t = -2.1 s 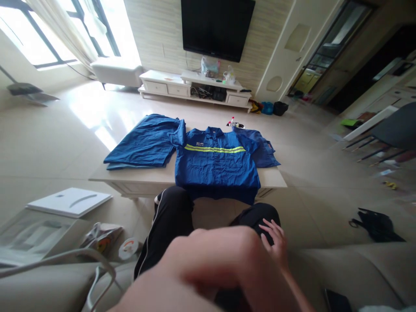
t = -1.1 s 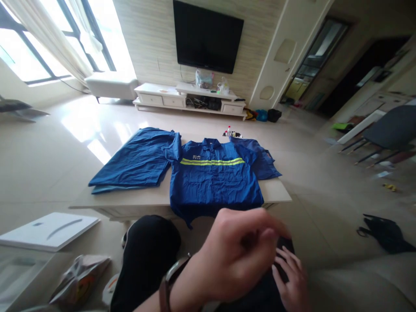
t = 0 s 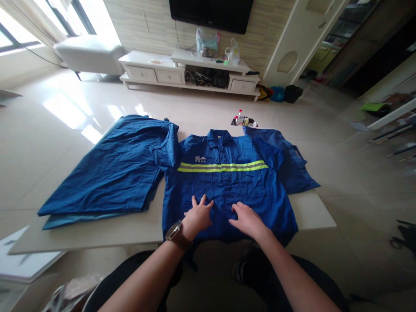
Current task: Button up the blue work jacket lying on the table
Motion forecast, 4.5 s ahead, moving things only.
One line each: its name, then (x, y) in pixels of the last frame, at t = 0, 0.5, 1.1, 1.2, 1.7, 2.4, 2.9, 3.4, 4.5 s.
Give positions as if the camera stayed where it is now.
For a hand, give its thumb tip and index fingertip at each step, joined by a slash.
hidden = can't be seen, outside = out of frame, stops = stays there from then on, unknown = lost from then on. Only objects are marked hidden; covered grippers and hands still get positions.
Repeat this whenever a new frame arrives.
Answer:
right hand: (231, 219)/(232, 214) (229, 234)/(227, 205) (224, 217)/(224, 197) (228, 213)/(227, 198) (264, 192)/(276, 185) (274, 178)/(269, 167) (264, 181)/(267, 176) (234, 239)/(229, 233) (243, 208)/(238, 204)

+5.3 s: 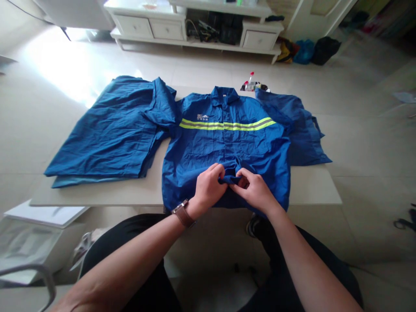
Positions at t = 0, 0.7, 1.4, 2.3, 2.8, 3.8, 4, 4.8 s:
left hand: (221, 182)/(222, 182) (231, 175)/(228, 183) (232, 176)/(228, 182) (234, 178)/(229, 184) (234, 180)/(231, 183) (247, 224)/(246, 229) (254, 244)/(253, 260) (229, 186)/(228, 185)
right hand: (232, 185)/(237, 182) (231, 181)/(231, 178) (235, 176)/(237, 179) (232, 174)/(235, 177) (233, 175)/(235, 176) (268, 172)/(261, 170) (257, 177)/(252, 175) (245, 188)/(237, 183)

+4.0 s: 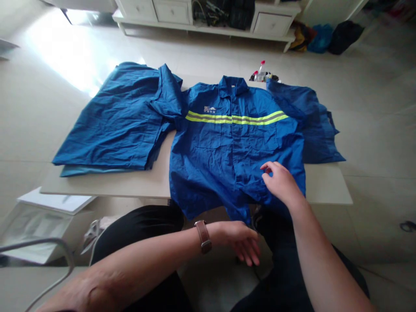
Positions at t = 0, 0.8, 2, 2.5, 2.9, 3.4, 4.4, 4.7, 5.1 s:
left hand: (261, 241)/(259, 256) (237, 182)/(236, 181) (240, 178)/(242, 181) (240, 176)/(240, 179) (243, 183)/(243, 178) (238, 177)/(245, 175) (237, 195)/(244, 195) (238, 202)/(246, 202) (241, 211)/(249, 213)
right hand: (265, 173)/(261, 171) (253, 184)/(244, 179) (252, 182)/(249, 177) (250, 178)/(248, 179) (249, 179)/(246, 180) (248, 177)/(245, 178) (260, 174)/(249, 166) (247, 175)/(246, 172) (246, 179)/(241, 177)

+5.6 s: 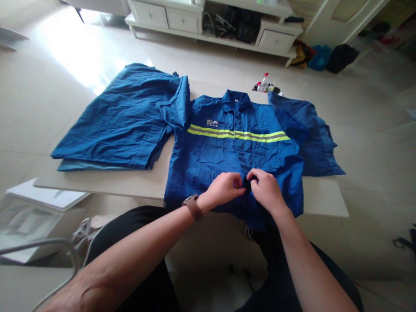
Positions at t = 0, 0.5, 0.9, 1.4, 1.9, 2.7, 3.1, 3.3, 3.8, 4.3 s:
left hand: (244, 191)/(240, 189) (236, 177)/(241, 175) (237, 175)/(243, 173) (238, 177)/(246, 178) (237, 177)/(243, 175) stops
right hand: (256, 181)/(248, 181) (258, 178)/(249, 174) (250, 173)/(249, 175) (251, 174)/(248, 175) (248, 176)/(247, 175) (250, 178)/(247, 175) stops

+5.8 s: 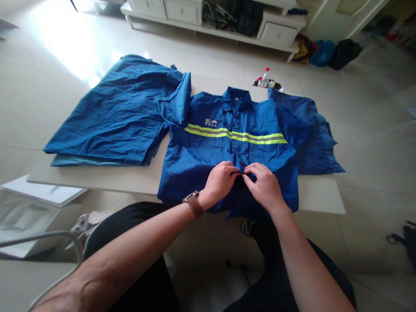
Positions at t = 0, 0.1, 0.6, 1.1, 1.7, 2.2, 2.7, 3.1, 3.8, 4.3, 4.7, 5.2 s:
blue work jacket with reflective stripes: (231, 153) (232, 154) (232, 154) (232, 156) (233, 160) (234, 159) (232, 160) stops
left hand: (238, 173)/(241, 173) (238, 173)/(241, 173) (238, 173)/(242, 177) (237, 182)/(243, 185) (238, 202)/(242, 206) (243, 189)/(238, 189) (238, 174)/(233, 171) (235, 173)/(235, 166) (237, 170)/(240, 172) (238, 170)/(241, 174) (240, 173)/(242, 179) (239, 180)/(236, 182)
right hand: (245, 175)/(244, 176) (245, 174)/(244, 176) (248, 172)/(247, 175) (259, 168)/(259, 168) (247, 176)/(244, 166) (249, 170)/(245, 171) (246, 173)/(243, 175) (244, 174)/(242, 177) (249, 165)/(249, 164) (244, 169)/(244, 167) (248, 166)/(247, 167) (262, 162)/(259, 163)

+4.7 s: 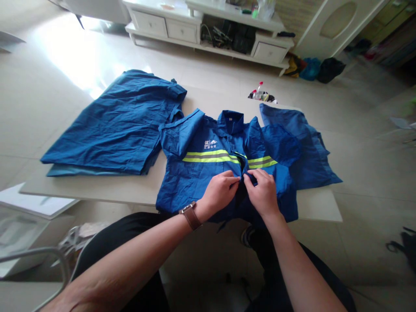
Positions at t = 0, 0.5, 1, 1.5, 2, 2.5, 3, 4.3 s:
left hand: (238, 182)/(240, 188) (238, 189)/(234, 191) (226, 167)/(227, 165) (226, 170)/(230, 177) (230, 172)/(230, 178) (232, 174)/(231, 179) (232, 175)/(232, 182) (228, 174)/(232, 178)
right hand: (245, 175)/(244, 176) (258, 171)/(256, 172) (254, 191)/(256, 198) (235, 186)/(245, 179) (250, 183)/(237, 173) (240, 179)/(240, 175) (244, 179)/(237, 179) (243, 175)/(238, 177)

